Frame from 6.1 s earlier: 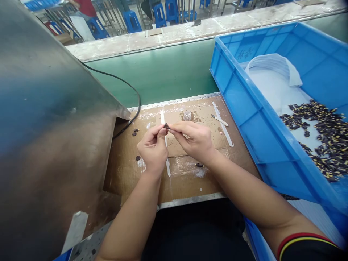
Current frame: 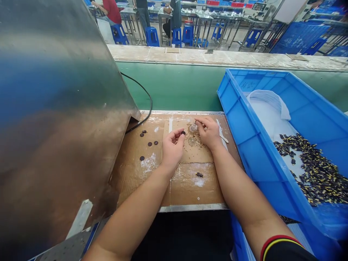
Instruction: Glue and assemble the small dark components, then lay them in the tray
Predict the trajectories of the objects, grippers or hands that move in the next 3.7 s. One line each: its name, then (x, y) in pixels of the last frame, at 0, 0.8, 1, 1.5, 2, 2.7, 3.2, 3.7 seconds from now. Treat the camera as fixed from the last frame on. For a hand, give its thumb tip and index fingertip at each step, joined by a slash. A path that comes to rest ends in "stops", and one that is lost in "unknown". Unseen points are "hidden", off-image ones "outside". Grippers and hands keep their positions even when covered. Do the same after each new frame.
small dark round disc: (183, 133) (187, 133) (187, 132) (190, 133) (184, 132) (185, 132) (188, 133) (189, 133)
small black and gold clip: (196, 122) (195, 135) (196, 135) (201, 133) (191, 135) stops
left hand: (185, 135)/(184, 129) (188, 135)/(187, 130) (188, 136)/(187, 128) (191, 138)/(190, 134) (184, 132)/(183, 132) (185, 133)/(185, 132) (188, 135)/(185, 132) (189, 137)/(189, 132)
right hand: (199, 122)/(194, 120) (199, 132)/(197, 132) (199, 133)/(198, 133) (204, 132)/(202, 132) (194, 138)/(193, 132) (193, 138)/(191, 132) stops

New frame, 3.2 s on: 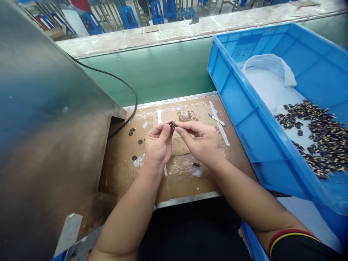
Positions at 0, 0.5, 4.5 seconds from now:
small black and gold clip: (196, 165) (196, 165) (190, 108)
left hand: (171, 126)/(169, 124) (174, 128)/(173, 122) (166, 258)/outside
right hand: (179, 130)/(174, 124) (181, 128)/(175, 125) (192, 110)/(191, 107)

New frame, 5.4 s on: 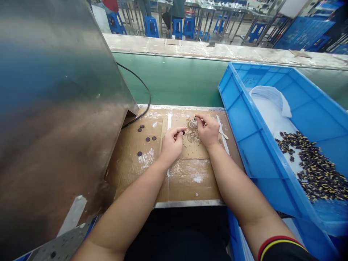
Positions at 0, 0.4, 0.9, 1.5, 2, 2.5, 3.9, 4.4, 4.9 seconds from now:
small black and gold clip: (195, 118) (195, 118) (189, 128) (190, 128) (186, 128) (183, 129) (182, 129) (183, 129) (186, 126)
small dark round disc: (184, 133) (184, 133) (181, 129) (184, 127) (177, 126) (177, 127) (178, 126) (180, 127) (183, 125)
left hand: (182, 133)/(186, 129) (183, 133)/(186, 129) (183, 128)/(181, 129) (185, 132)/(184, 127) (177, 126)/(176, 126) (176, 125)/(174, 126) (177, 126)/(176, 126) (181, 129)/(178, 128) (183, 130)/(181, 126)
right hand: (198, 118)/(195, 116) (198, 118)/(195, 115) (192, 125)/(193, 125) (193, 125)/(194, 126) (191, 128)/(189, 126) (187, 132)/(185, 126) (186, 133)/(182, 127) (188, 134)/(182, 131) (190, 131)/(185, 128)

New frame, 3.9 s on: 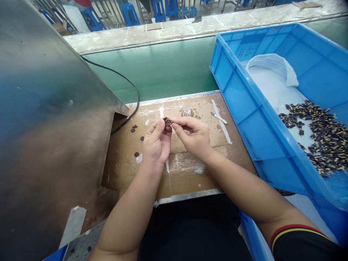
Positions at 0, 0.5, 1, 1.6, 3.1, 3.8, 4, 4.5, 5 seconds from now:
small black and gold clip: (170, 123) (170, 122) (173, 119) (175, 120) (177, 120) (182, 111) (192, 106) (188, 105) (187, 107)
small dark round disc: (165, 120) (167, 120) (170, 117) (171, 120) (171, 123) (170, 120) (172, 121) (180, 126) (185, 128)
left hand: (164, 120)/(163, 120) (167, 122)/(165, 122) (170, 123)/(169, 119) (171, 122)/(171, 120) (169, 122)/(168, 124) (172, 124)/(168, 119) (173, 123)/(171, 122) (181, 126)/(180, 127) (185, 129)/(185, 129)
right hand: (174, 126)/(170, 120) (176, 127)/(169, 124) (178, 123)/(173, 120) (178, 119)/(175, 121) (181, 114)/(180, 121) (187, 112)/(185, 110) (194, 108)/(194, 103) (192, 105)/(187, 103) (191, 106)/(185, 104)

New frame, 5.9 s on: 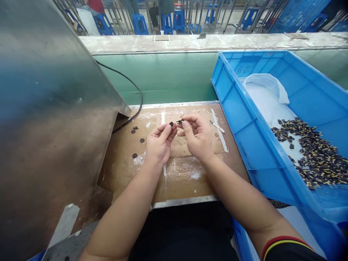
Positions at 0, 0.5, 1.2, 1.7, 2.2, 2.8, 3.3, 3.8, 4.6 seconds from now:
small black and gold clip: (180, 122) (177, 124) (174, 125) (174, 125) (174, 126) (174, 127) (175, 126) (174, 127) (173, 129)
right hand: (184, 122)/(183, 119) (182, 125)/(181, 122) (178, 129)/(176, 123) (178, 129)/(175, 124) (179, 131)/(174, 125) (180, 130)/(174, 128) (180, 132)/(176, 129) (177, 135)/(174, 132) (176, 137)/(173, 133)

